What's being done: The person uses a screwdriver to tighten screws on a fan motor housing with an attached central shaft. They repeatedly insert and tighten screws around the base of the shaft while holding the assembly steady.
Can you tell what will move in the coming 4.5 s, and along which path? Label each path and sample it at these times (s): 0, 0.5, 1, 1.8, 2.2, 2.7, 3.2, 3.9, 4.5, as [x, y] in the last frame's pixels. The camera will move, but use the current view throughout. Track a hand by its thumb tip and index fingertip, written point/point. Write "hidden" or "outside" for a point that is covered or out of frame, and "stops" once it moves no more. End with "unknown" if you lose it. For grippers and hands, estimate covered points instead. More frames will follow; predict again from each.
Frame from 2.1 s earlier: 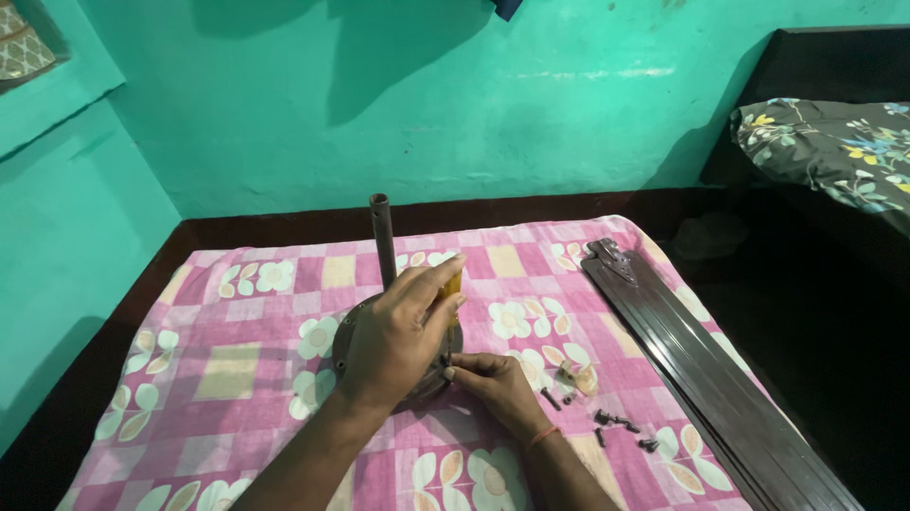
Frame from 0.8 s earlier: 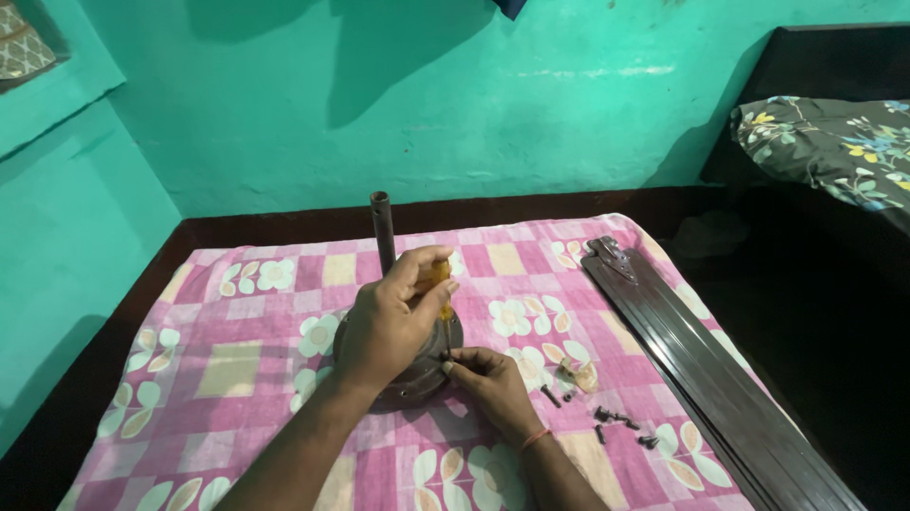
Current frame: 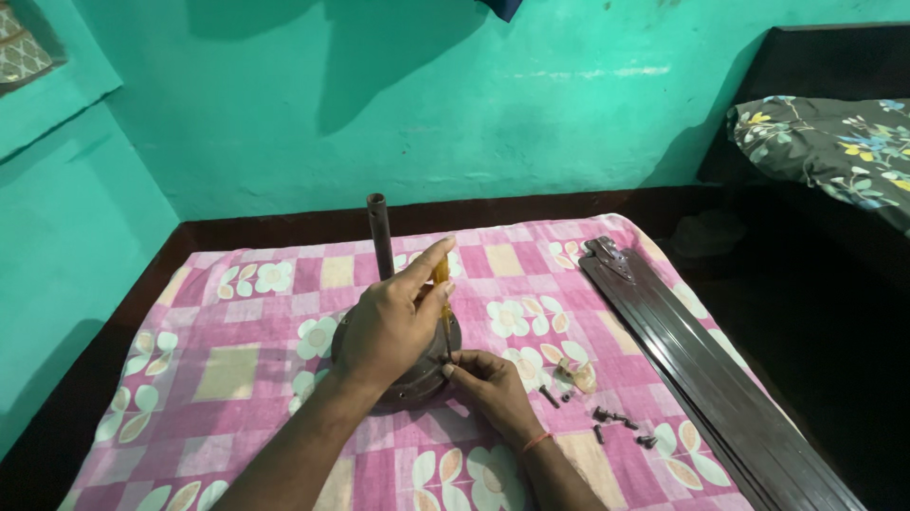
left hand: [448, 287]/[447, 238] [447, 286]/[446, 235] [454, 293]/[451, 240] [460, 291]/[464, 238] [457, 289]/[455, 241] [464, 296]/[462, 250] [461, 293]/[462, 247] [462, 298]/[464, 255] [464, 298]/[467, 256]

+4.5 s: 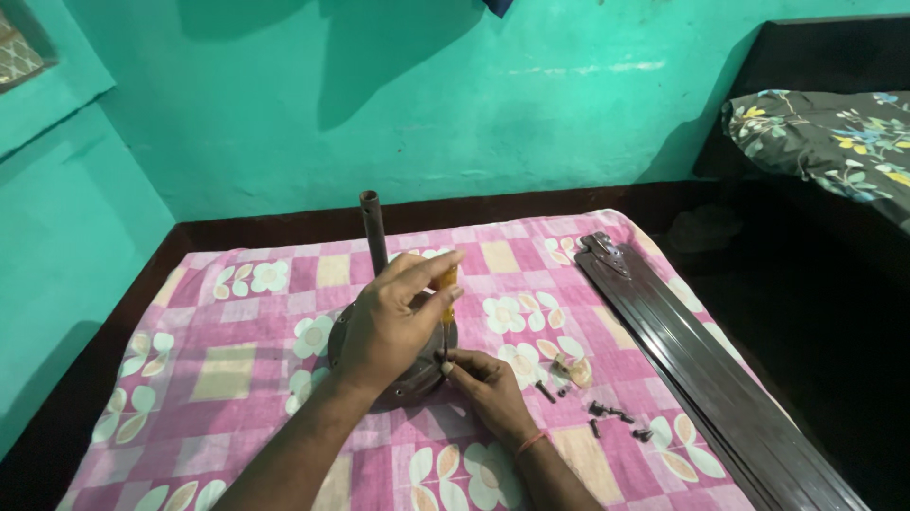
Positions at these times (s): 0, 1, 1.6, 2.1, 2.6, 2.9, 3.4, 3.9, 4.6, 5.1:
left hand: [458, 294]/[461, 253] [469, 295]/[469, 255] [475, 302]/[467, 250] [455, 285]/[458, 246] [454, 285]/[445, 247] [456, 288]/[447, 250] [464, 291]/[468, 248] [457, 287]/[454, 248] stops
right hand: [450, 369]/[441, 357] [452, 368]/[446, 357] [452, 367]/[445, 357] [452, 368]/[446, 357] [460, 364]/[452, 351] [464, 363]/[458, 350] [463, 365]/[458, 349] stops

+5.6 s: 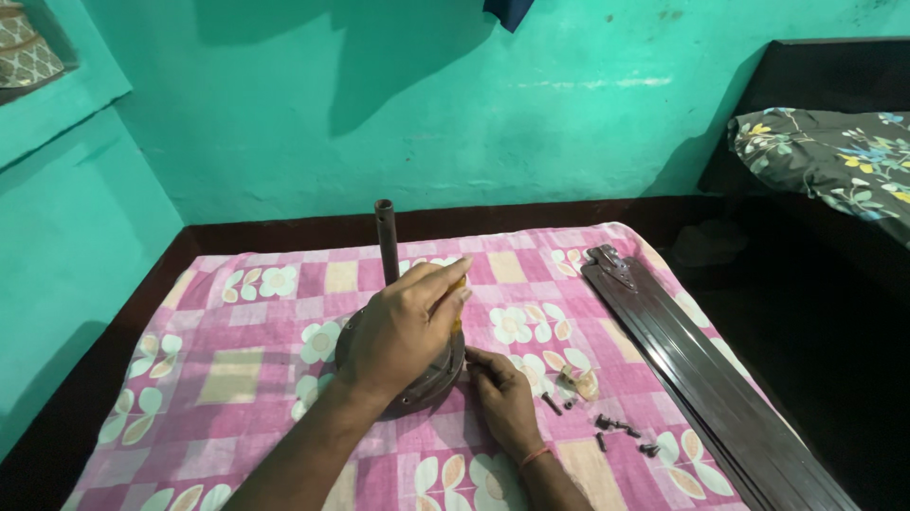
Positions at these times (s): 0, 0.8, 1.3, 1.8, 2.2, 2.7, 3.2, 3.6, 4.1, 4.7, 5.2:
yellow-handled screwdriver: [458, 318] [459, 317] [459, 314] [467, 315] [468, 317] [462, 323] [342, 393] [314, 441] [275, 422] stops
left hand: [468, 292]/[470, 259] [472, 285]/[471, 244] [471, 290]/[471, 246] [469, 299]/[479, 256] [475, 294]/[477, 251] [470, 301]/[477, 258] [320, 354]/[299, 308] [319, 391]/[297, 385] [396, 435]/[399, 439] [527, 413]/[540, 398] [359, 342]/[369, 327]
right hand: [475, 371]/[465, 350] [478, 380]/[465, 348] [479, 381]/[463, 348] [481, 380]/[464, 348] [485, 384]/[465, 349] [485, 385]/[463, 349] [496, 397]/[488, 367] [566, 410]/[559, 398] [546, 404]/[545, 395] [550, 419]/[545, 407] [485, 349]/[470, 346]

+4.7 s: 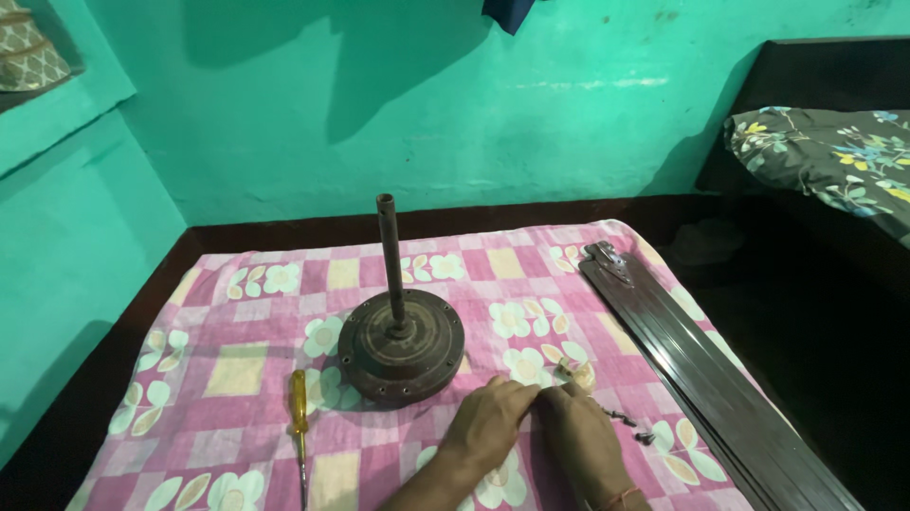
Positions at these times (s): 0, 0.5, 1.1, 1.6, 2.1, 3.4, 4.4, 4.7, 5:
left hand: [523, 403]/[536, 389] [359, 336]/[369, 321] [366, 306]/[376, 297] [366, 307]/[380, 303] [369, 303]/[382, 298] [377, 302]/[388, 297] [390, 308]/[396, 301] [392, 317]/[393, 305] [383, 323]/[387, 306]
right hand: [546, 410]/[542, 399] [482, 342]/[467, 340] [395, 316]/[401, 300] [398, 315]/[399, 302] [397, 332]/[400, 308] [404, 324]/[405, 302] [417, 315]/[420, 301] stops

